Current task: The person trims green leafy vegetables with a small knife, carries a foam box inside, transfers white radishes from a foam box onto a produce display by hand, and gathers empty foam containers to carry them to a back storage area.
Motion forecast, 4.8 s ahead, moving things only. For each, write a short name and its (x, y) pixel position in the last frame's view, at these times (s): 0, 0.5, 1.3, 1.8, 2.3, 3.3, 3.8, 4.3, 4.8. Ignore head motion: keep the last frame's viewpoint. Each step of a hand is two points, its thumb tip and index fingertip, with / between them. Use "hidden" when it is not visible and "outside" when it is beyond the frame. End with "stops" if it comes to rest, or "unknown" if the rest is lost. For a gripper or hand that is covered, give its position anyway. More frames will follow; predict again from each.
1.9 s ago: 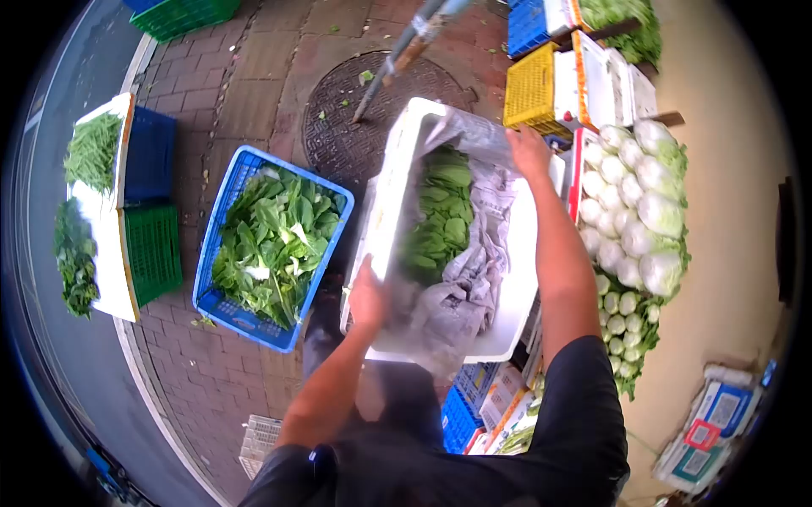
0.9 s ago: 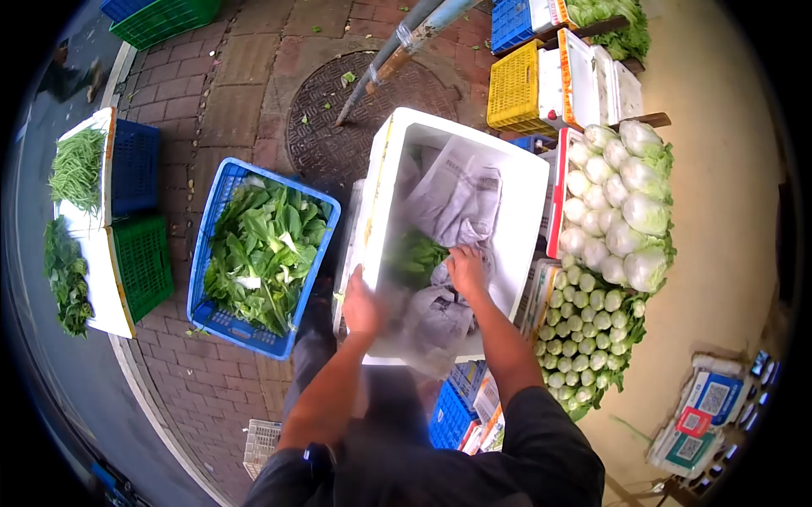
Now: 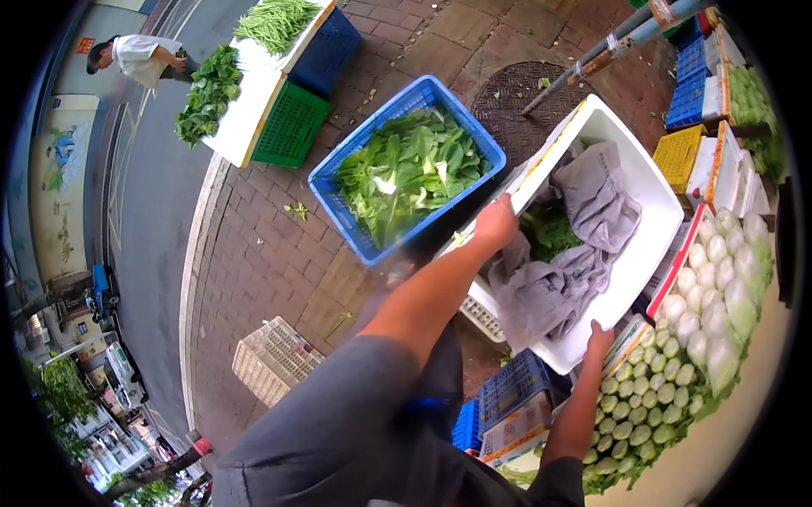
white foam box of leafy greens: (577, 234) (381, 286) (95, 203) (90, 132) (93, 70) hidden hidden hidden hidden
left hand: (511, 217)/(504, 202) (280, 268)/(281, 253) (87, 216)/(90, 210) (84, 165)/(87, 163) (85, 95)/(88, 91) unknown
right hand: (594, 320)/(602, 318) (437, 415)/(462, 411) (106, 254)/(112, 236) (93, 141)/(99, 132) (90, 89)/(97, 84) unknown

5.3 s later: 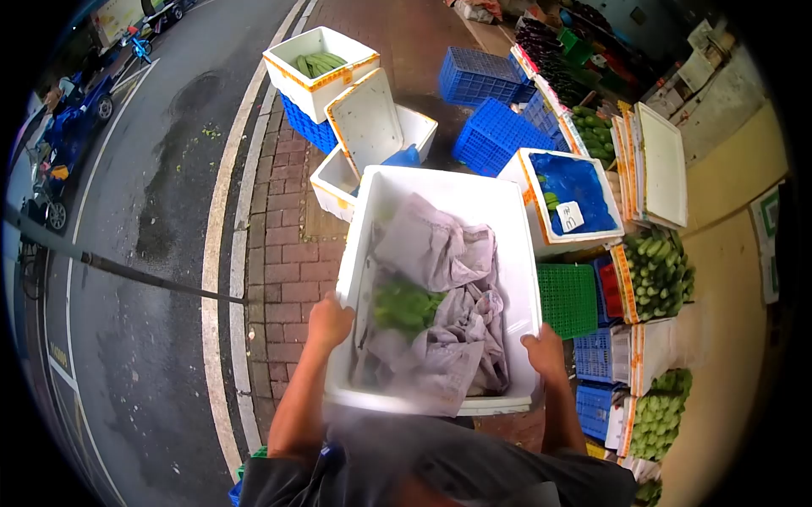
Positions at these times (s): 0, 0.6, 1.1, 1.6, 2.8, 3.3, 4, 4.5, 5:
white foam box of leafy greens: (435, 292) (440, 99) (475, 44) (488, 25) outside outside outside outside outside
left hand: (346, 309)/(334, 300) (366, 107)/(357, 107) (431, 42)/(422, 42) (455, 18)/(449, 19) outside outside outside outside outside
right hand: (526, 337)/(539, 335) (518, 143)/(528, 148) (535, 71)/(542, 77) (540, 45)/(545, 50) outside outside outside outside outside

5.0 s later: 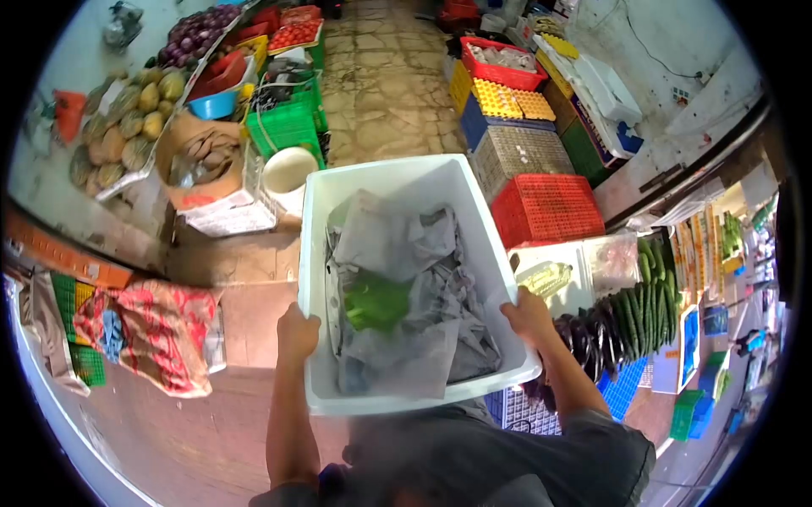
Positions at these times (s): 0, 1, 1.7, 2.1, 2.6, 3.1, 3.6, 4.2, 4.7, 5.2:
white foam box of leafy greens: (409, 285) (408, 18) outside outside outside outside outside outside outside outside
left hand: (316, 322)/(305, 318) (361, 22)/(356, 23) outside outside outside outside outside outside outside outside
right hand: (507, 310)/(517, 303) (457, 37)/(464, 40) outside outside outside outside outside outside outside outside

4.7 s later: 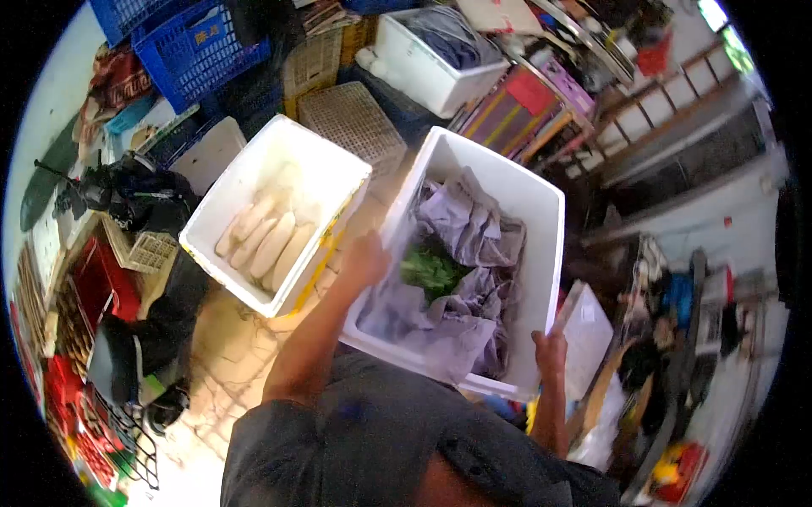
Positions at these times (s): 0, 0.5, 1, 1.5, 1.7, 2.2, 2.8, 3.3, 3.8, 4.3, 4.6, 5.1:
white foam box of leafy greens: (459, 262) (452, 128) (448, 100) (407, 65) (381, 65) (362, 83) (353, 101) (359, 85) (367, 77) (361, 70) (352, 72) (339, 76)
white foam lid with red tape: (497, 15) (497, 15) (497, 15) (497, 15) (497, 15) (497, 15) (497, 15) outside outside (434, 20) (381, 13) (362, 39)
left hand: (385, 253)/(371, 246) (381, 162)/(369, 163) (406, 136)/(393, 142) (370, 89)/(359, 95) (350, 89)/(340, 93) (337, 119)/(323, 124) (341, 138)/(327, 146) (385, 123)/(371, 121) (415, 113)/(407, 117) (403, 102)/(400, 107) (360, 75)/(357, 81) (341, 98)/(332, 104)
right hand: (537, 334)/(544, 331) (537, 163)/(542, 162) (515, 109)/(516, 107) (473, 68)/(475, 69) (447, 80)/(451, 76) (424, 98)/(430, 92) (416, 51)/(415, 51) (503, 18)/(499, 25) (523, 20)/(518, 25) (514, 70)/(511, 72) (447, 77)/(442, 81) (413, 101)/(410, 112)

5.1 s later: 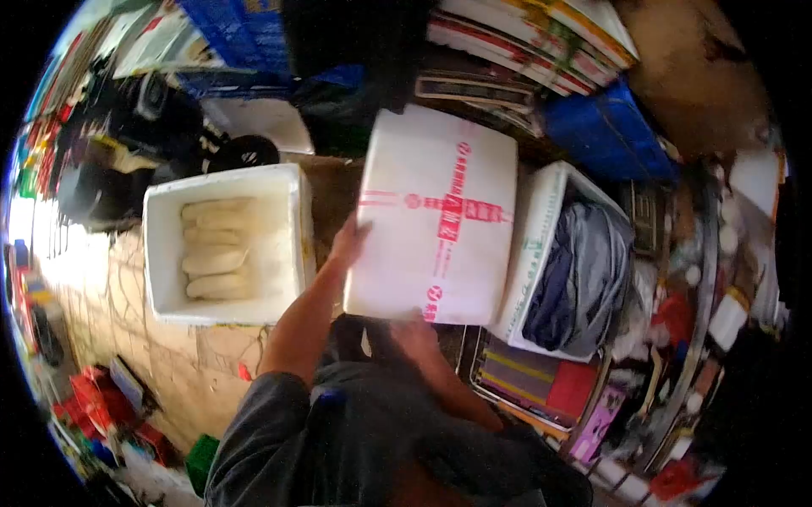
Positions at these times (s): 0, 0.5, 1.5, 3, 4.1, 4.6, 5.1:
white foam box of leafy greens: (395, 199) (378, 186) (378, 186) (378, 186) hidden hidden hidden
white foam lid with red tape: (434, 215) (446, 212) (347, 226) (347, 226) hidden hidden hidden
white foam box of radishes: (228, 245) (228, 245) (230, 239) (179, 311) (74, 363) (49, 349) (26, 310)
left hand: (368, 224)/(363, 213) (396, 222)/(380, 213) (150, 294)/(141, 290) (157, 384)/(159, 381) (95, 437)/(100, 441) (63, 408)/(68, 412) unknown
right hand: (409, 315)/(399, 314) (449, 283)/(449, 281) (289, 259)/(311, 249) (159, 299)/(166, 282) (36, 321)/(36, 311) unknown

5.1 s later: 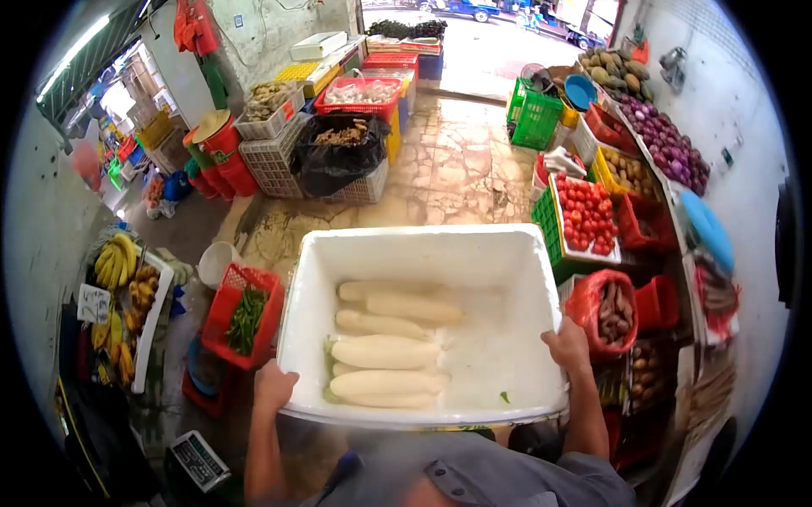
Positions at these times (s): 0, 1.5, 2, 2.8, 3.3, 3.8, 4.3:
white foam box of radishes: (422, 324) (450, 31) (451, 18) (470, 6) (477, 2) outside (467, 1)
left hand: (294, 375)/(284, 369) (411, 36)/(406, 40) (420, 19)/(416, 22) (443, 5)/(440, 6) (452, 2)/(449, 4) stops
right hand: (547, 334)/(552, 327) (500, 32)/(504, 34) (491, 18)/(494, 20) (497, 8)/(501, 10) (502, 3)/(505, 5) outside (493, 1)/(492, 1)

